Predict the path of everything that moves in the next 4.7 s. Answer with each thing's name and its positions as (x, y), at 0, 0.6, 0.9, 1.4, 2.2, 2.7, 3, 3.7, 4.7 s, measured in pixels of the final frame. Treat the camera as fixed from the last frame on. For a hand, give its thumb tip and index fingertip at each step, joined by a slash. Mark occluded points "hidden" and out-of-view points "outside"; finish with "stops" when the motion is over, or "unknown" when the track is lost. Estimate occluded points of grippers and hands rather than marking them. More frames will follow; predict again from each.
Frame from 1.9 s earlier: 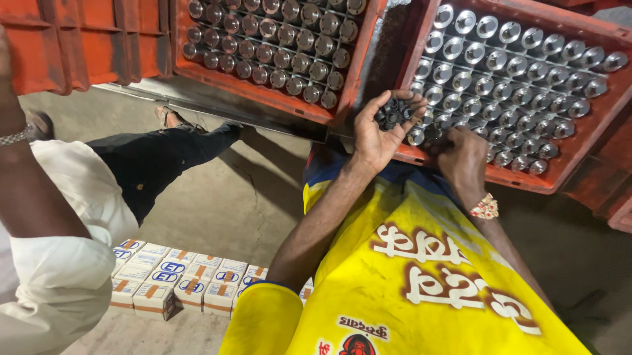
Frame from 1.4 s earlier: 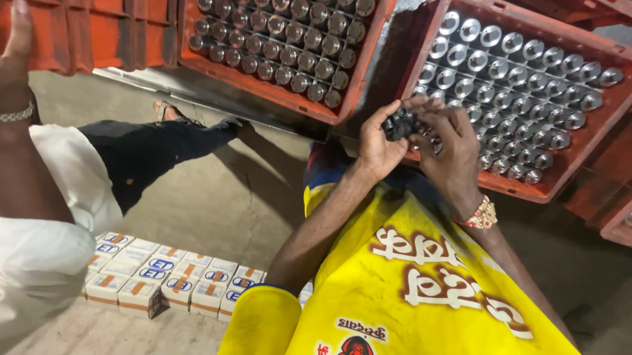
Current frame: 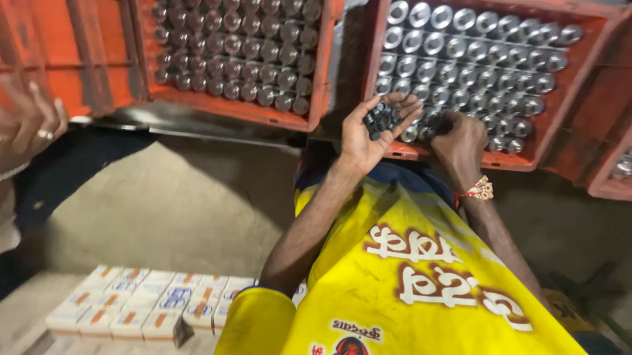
handful of small black caps: (381, 119) (393, 123) stops
left hand: (375, 98)/(401, 96) (391, 101)/(419, 99) (386, 99)/(413, 98) (393, 93)/(422, 89) (388, 94)/(417, 93) (391, 96)/(420, 96) (397, 95)/(430, 91) (393, 99)/(423, 98) (396, 94)/(427, 93)
right hand: (438, 127)/(440, 125) (428, 140)/(434, 134) (444, 143)/(450, 141) (445, 132)/(448, 129) (471, 145)/(478, 141) (466, 133)/(479, 134) (428, 124)/(435, 110) (473, 149)/(481, 144) (407, 130)/(410, 119)

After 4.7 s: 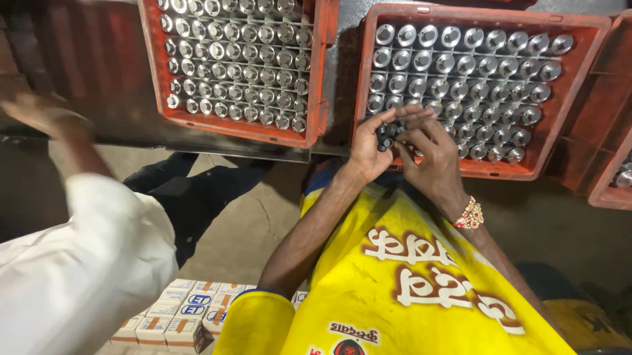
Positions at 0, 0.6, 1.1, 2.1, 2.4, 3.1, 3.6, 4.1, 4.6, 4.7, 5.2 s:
handful of small black caps: (388, 133) (398, 134) (401, 137) (351, 125) (372, 123) (375, 123) (395, 121) (397, 129) (393, 128) stops
left hand: (390, 109)/(420, 107) (401, 111)/(431, 112) (409, 126)/(424, 116) (341, 106)/(360, 100) (369, 102)/(391, 96) (372, 103)/(396, 97) (395, 100)/(425, 97) (396, 109)/(420, 108) (393, 107)/(420, 107) stops
right hand: (400, 144)/(402, 134) (414, 154)/(421, 143) (414, 149)/(419, 139) (461, 113)/(461, 105) (519, 153)/(533, 147) (517, 147)/(521, 144) (502, 127)/(515, 127) (439, 131)/(442, 116) (534, 160)/(538, 155) (537, 155)/(540, 154) (524, 164)/(526, 157)

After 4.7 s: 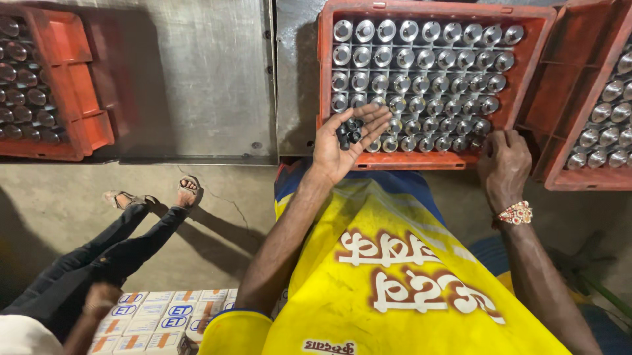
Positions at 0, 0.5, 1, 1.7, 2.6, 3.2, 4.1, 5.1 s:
handful of small black caps: (349, 132) (346, 130) (339, 129) (336, 129) (390, 70) outside hidden hidden
pale plastic cylinder tool: hidden hidden hidden hidden outside outside (411, 40) (433, 96)
left hand: (348, 110)/(374, 108) (345, 108)/(372, 105) (338, 107)/(364, 104) (334, 107)/(358, 104) (391, 40)/(415, 45) outside (320, 131)/(299, 110) (324, 78)/(308, 79)
right hand: (488, 147)/(490, 146) (477, 155)/(479, 149) (482, 170)/(481, 157) (479, 153)/(483, 149) outside outside (412, 48)/(447, 35) (468, 80)/(474, 76)

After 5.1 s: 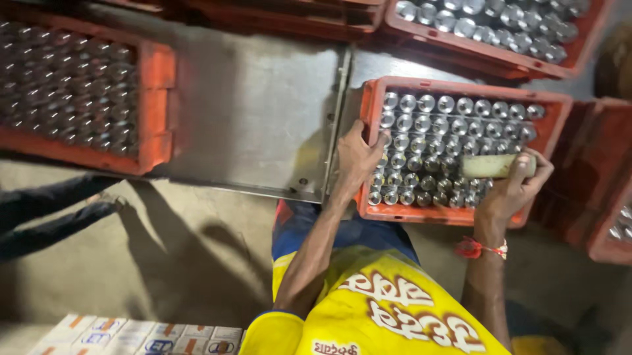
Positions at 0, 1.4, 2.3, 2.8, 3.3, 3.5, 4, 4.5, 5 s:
pale plastic cylinder tool: (498, 166) (497, 104) (570, 116) (602, 121) (578, 145) (573, 133) (511, 125) (454, 121) (416, 112)
left hand: (388, 134)/(371, 133) (363, 161)/(348, 154) (359, 162)/(347, 157) (359, 162)/(347, 158) (359, 164)/(347, 156) (362, 162)/(350, 157) (364, 162)/(351, 157) (367, 162)/(353, 157) (370, 159)/(358, 150)
right hand: (528, 156)/(530, 153) (471, 91)/(495, 79) (542, 103)/(558, 102) (580, 106)/(602, 102) (548, 127)/(565, 127) (547, 123)/(572, 121) (500, 117)/(528, 109) (453, 108)/(468, 99) (419, 103)/(429, 90)

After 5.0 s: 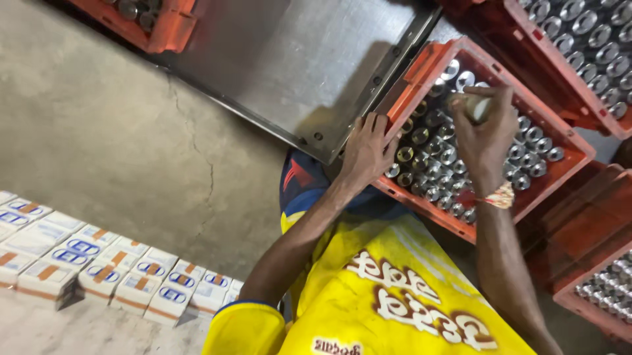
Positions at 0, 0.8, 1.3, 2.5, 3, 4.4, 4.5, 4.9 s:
pale plastic cylinder tool: (471, 106) (458, 128) (486, 155) (543, 203) (572, 214) (487, 185) (508, 191) (471, 169)
left hand: (395, 136)/(387, 123) (398, 135)/(387, 127) (394, 136)/(382, 123) (451, 159)/(440, 98) (397, 125)/(390, 100) (401, 124)/(393, 103) (401, 124)/(393, 105) (403, 122)/(396, 109)
right hand: (472, 100)/(490, 90) (457, 117)/(477, 112) (481, 143)/(503, 141) (548, 196)/(562, 195) (561, 195)/(576, 199) (490, 180)/(504, 182) (492, 178)/(506, 182) (475, 163)/(493, 155)

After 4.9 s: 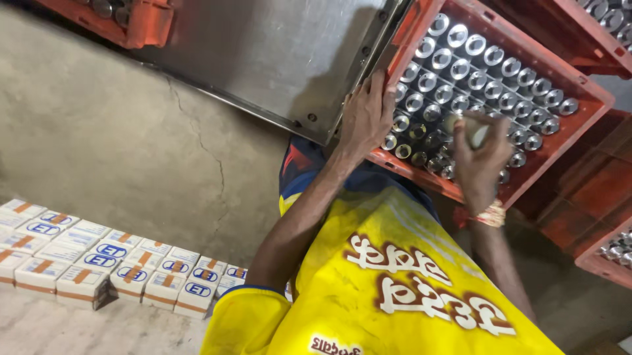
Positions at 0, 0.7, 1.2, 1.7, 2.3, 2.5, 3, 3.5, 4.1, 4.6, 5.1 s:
pale plastic cylinder tool: (468, 130) (469, 99) (428, 129) (432, 148) (469, 176) (473, 175) (534, 204) (551, 201) (537, 216) (475, 193) (481, 199)
left hand: (392, 89)/(384, 76) (382, 89)/(387, 77) (384, 83)/(391, 84) (400, 90)/(387, 86) (396, 90)/(382, 91) (392, 91)/(379, 90) stops
right hand: (472, 123)/(491, 112) (441, 95)/(461, 87) (417, 129)/(438, 116) (436, 145)/(462, 132) (466, 171)/(488, 165) (493, 171)/(514, 171) (521, 183)/(534, 185) (537, 187)/(551, 189) (521, 204)/(537, 201) (480, 189)/(490, 184) (464, 182)/(480, 178)

